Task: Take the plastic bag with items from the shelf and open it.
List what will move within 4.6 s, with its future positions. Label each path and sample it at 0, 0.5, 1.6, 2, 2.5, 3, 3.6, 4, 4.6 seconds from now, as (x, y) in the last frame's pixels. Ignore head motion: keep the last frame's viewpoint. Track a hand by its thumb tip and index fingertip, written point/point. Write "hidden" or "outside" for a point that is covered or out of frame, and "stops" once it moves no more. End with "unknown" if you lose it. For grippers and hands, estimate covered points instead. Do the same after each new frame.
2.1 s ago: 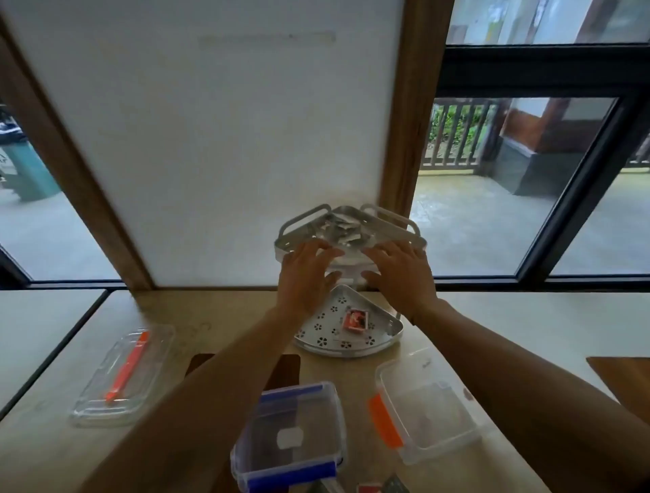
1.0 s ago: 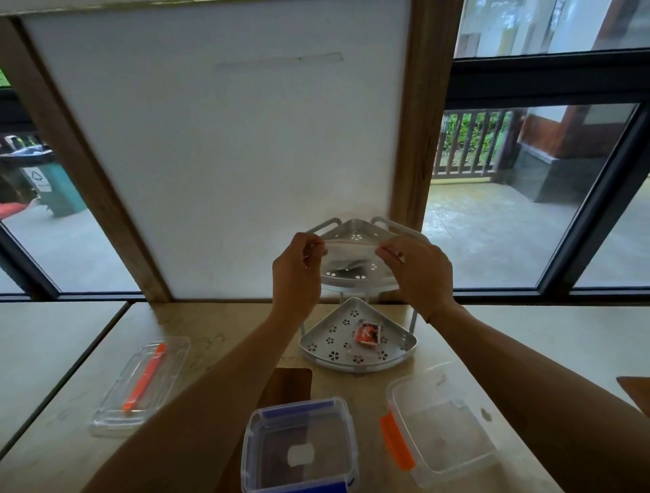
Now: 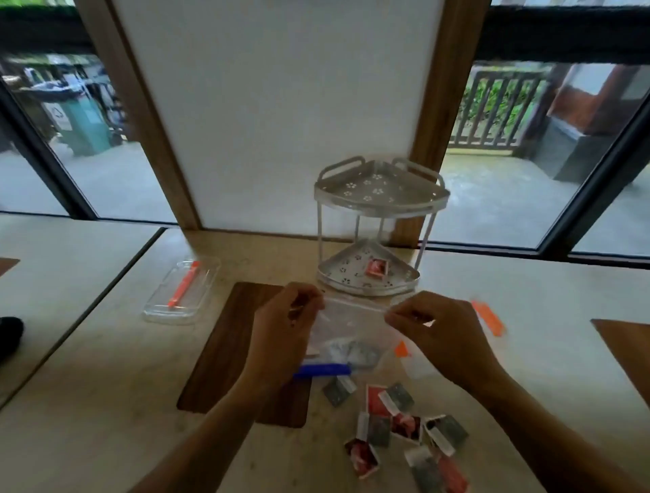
large clear zip bag: (350, 335) outside outside outside (314, 479) (313, 486) (315, 486) (317, 485) (319, 468)
bunch of gray-green packets: (352, 353) outside hidden hidden hidden hidden hidden hidden (316, 461)
left hand: (315, 313)/(320, 311) (311, 472)/(315, 463) (317, 467)/(309, 453) (310, 476)/(312, 487) (319, 446)/(322, 461) (322, 454)/(322, 469) (323, 457)/(322, 474) (328, 456)/(323, 471) (309, 439)/(300, 455)
right hand: (388, 327)/(387, 322) outside outside (311, 491)/outside (325, 455)/(322, 458) (326, 450)/(322, 469) (324, 460)/(326, 466) (323, 460)/(330, 467) (344, 456)/(351, 464)

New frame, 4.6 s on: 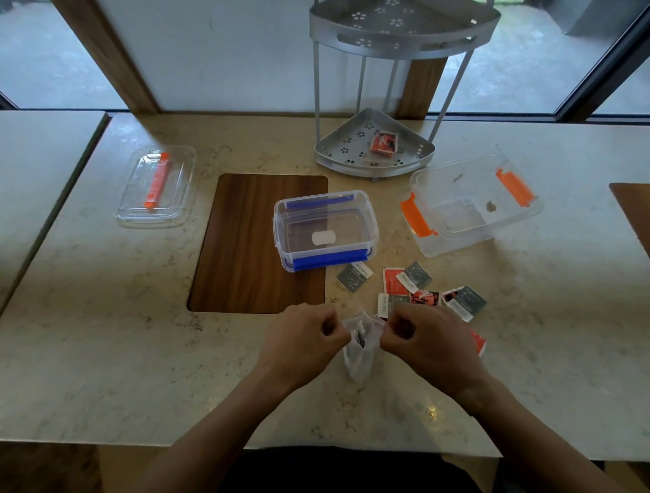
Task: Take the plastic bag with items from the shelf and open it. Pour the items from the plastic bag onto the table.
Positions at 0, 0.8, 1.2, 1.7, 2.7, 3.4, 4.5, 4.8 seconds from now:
large clear zip bag: (362, 346) (364, 339) (367, 345) (488, 327) (549, 237) (518, 206) (490, 216) (494, 214)
bunch of gray-green packets: (359, 341) (348, 334) (382, 326) (430, 315) (492, 280) (471, 242) (448, 232) (451, 230)
left hand: (344, 321)/(337, 336) (333, 314)/(323, 323) (376, 301)/(364, 312) (501, 275)/(499, 285) (554, 288)/(532, 269) (513, 228)/(490, 204) (479, 214)/(475, 210) (480, 210)/(477, 206)
right hand: (382, 332)/(393, 338) (410, 334)/(425, 339) (418, 346)/(398, 280) (461, 328)/(450, 297) (562, 269)/(547, 264) (520, 217)/(527, 197) (500, 208)/(486, 209) (506, 204)/(490, 205)

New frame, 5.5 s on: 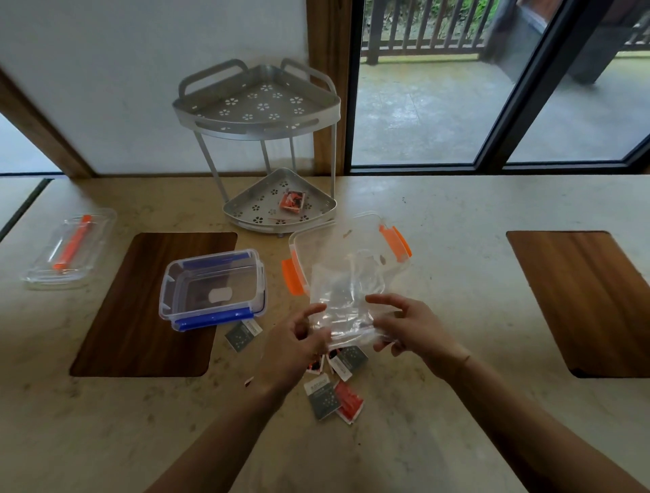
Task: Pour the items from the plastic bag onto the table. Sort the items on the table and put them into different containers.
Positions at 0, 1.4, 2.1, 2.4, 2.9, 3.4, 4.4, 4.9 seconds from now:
large clear zip bag: (346, 303) (426, 380) (544, 430) (560, 435) (540, 402) stops
left hand: (327, 326)/(324, 302) (392, 350)/(396, 348) (503, 405)/(498, 391) (516, 402)/(511, 379) (514, 401)/(505, 392) (409, 404)/(396, 380) (179, 421)/(167, 381) (222, 305)/(215, 280)
right hand: (375, 319)/(366, 296) (473, 429)/(472, 425) (611, 488)/(605, 449) (626, 488)/(623, 442) (619, 466)/(621, 431) (482, 405)/(481, 376) (238, 395)/(247, 347) (271, 286)/(281, 257)

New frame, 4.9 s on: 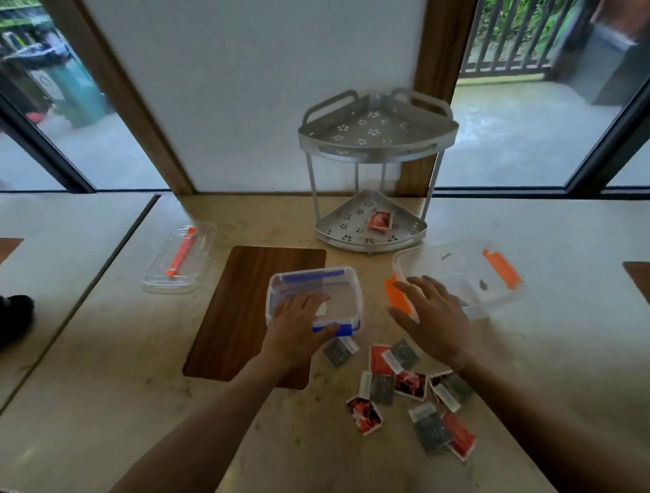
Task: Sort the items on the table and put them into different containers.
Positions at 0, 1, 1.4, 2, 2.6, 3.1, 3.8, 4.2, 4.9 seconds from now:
small clear zip bag: (379, 224) (379, 224) (378, 226) (374, 215) (340, 247) (323, 390) (335, 471) (333, 462) (335, 456)
bunch of red packets: (380, 221) (380, 221) (380, 219) (375, 214) (339, 253) (323, 394) hidden hidden hidden
left hand: (339, 321)/(328, 295) (355, 232)/(356, 228) (364, 238)/(365, 234) (362, 213)/(361, 215) (323, 234)/(323, 233) (313, 370)/(317, 369) (332, 446)/(322, 438) (332, 452)/(339, 458) (331, 443)/(331, 455)
right hand: (390, 306)/(396, 277) (374, 233)/(374, 222) (380, 235)/(382, 228) (379, 212)/(382, 215) (349, 237)/(351, 237) (337, 399)/(337, 397) (331, 473)/(334, 476) (337, 470)/(340, 472) (334, 442)/(336, 452)

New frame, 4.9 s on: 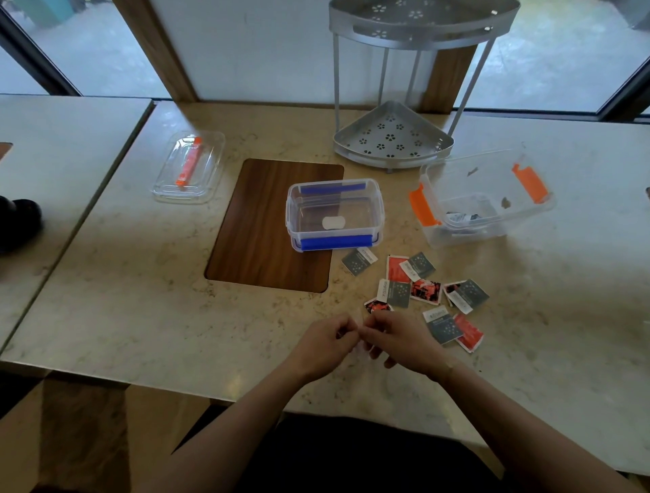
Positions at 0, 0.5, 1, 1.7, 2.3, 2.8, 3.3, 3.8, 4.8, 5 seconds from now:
small clear zip bag: (361, 341) (363, 335) (365, 342) (361, 327) (363, 329) (370, 326) (353, 261) (326, 222) (323, 222) (321, 222)
bunch of red packets: hidden hidden hidden (358, 329) (356, 325) (363, 329) (352, 283) (331, 239) (328, 232) (327, 229)
left hand: (357, 329)/(357, 339) (361, 335)/(365, 340) (359, 334)/(356, 345) (350, 321)/(331, 332) (358, 323)/(345, 328) (365, 307)/(364, 316) (320, 256)/(338, 275) (326, 231)/(328, 250) (318, 224)/(321, 232) (316, 225)/(320, 234)
right hand: (362, 327)/(362, 336) (361, 326)/(364, 337) (362, 328)/(370, 339) (377, 323)/(396, 335) (383, 332)/(382, 321) (370, 343)/(362, 314) (356, 283)/(354, 275) (334, 228)/(334, 240) (337, 223)/(339, 219) (337, 224)/(339, 219)

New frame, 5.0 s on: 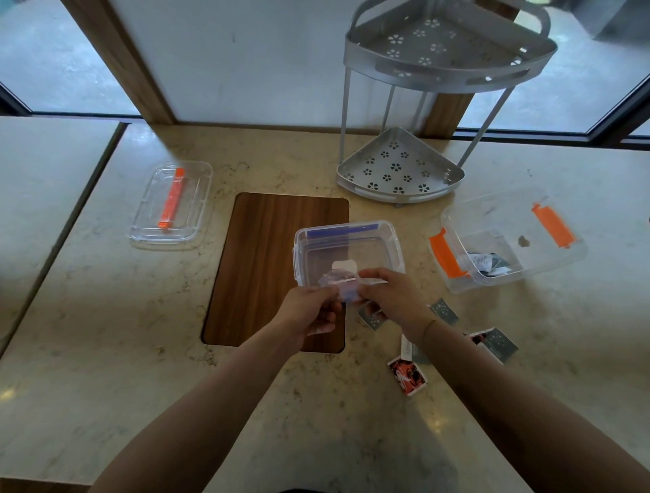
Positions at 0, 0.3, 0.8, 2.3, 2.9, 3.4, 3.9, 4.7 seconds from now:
small clear zip bag: (343, 286) (342, 292) (339, 312) (639, 442) outside outside outside outside
left hand: (337, 288)/(341, 298) (334, 297)/(341, 307) (336, 325)/(342, 338) (604, 398)/(603, 390) (637, 404)/(641, 406) (639, 394)/(628, 393) (647, 393)/(627, 382) (472, 370)/(459, 365)
right hand: (361, 286)/(359, 276) (362, 294)/(359, 282) (362, 315)/(363, 296) outside outside outside outside (530, 381)/(522, 366)

